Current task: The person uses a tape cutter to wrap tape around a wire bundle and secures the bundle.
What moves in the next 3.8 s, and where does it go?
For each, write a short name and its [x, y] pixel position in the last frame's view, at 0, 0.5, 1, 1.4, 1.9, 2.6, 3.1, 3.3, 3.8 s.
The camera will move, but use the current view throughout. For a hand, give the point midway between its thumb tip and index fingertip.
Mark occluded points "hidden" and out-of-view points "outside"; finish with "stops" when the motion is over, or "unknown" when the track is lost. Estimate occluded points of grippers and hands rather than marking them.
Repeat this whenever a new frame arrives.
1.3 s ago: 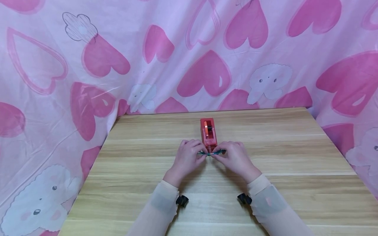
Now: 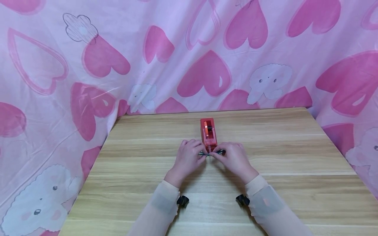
left hand: [207, 155] [208, 155] [208, 148] [208, 144] [210, 147] [209, 147] [209, 147] [210, 147] [211, 153]

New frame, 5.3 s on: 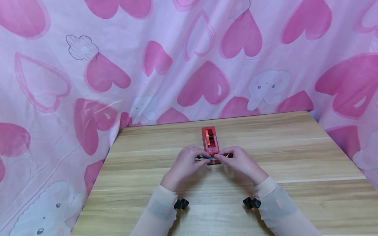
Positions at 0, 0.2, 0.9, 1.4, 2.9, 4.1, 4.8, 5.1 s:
right hand: [217, 158] [216, 159] [215, 159] [215, 160] [215, 164] stops

